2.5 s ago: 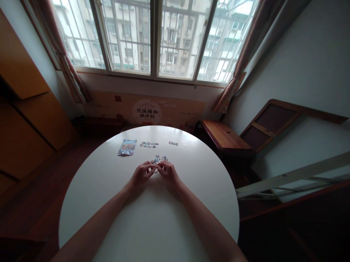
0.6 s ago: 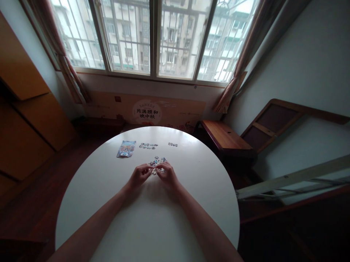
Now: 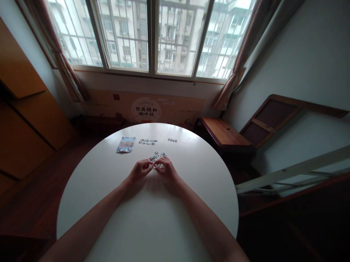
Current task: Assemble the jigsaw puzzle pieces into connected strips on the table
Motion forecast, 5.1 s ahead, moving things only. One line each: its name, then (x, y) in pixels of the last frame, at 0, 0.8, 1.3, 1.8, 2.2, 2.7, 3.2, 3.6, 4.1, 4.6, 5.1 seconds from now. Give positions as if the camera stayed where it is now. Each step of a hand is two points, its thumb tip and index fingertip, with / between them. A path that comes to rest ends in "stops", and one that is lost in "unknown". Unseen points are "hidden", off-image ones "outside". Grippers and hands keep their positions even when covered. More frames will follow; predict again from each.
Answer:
small jigsaw puzzle piece: (154, 164) (154, 164) (154, 164) (152, 164) (153, 163) (156, 152) (157, 148) (154, 149) (155, 148) stops
left hand: (154, 166)/(155, 166) (153, 166)/(154, 167) (154, 168)/(155, 165) (150, 166)/(152, 165) (150, 165)/(152, 164) (146, 162)/(149, 159) stops
right hand: (155, 165)/(154, 166) (155, 165)/(153, 166) (156, 163)/(154, 164) (154, 165)/(152, 165) (152, 165)/(151, 166) (156, 152)/(155, 153) (158, 149)/(156, 151) (154, 151)/(155, 152) (151, 150)/(155, 147) (149, 150)/(154, 148) (162, 149)/(161, 146)

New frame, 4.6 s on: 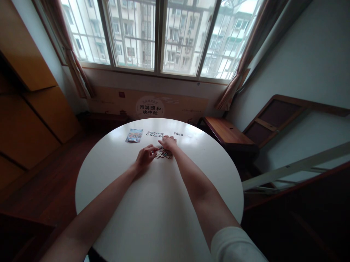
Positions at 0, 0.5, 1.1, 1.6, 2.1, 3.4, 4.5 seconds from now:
left hand: (157, 152)/(160, 150) (156, 151)/(159, 149) (159, 156)/(162, 153) (161, 158)/(163, 157) stops
right hand: (157, 141)/(162, 139) (169, 140)/(168, 138) (173, 147)/(171, 146) (170, 155)/(167, 153) (169, 156)/(166, 155) (167, 159)/(163, 157) (166, 158)/(164, 158)

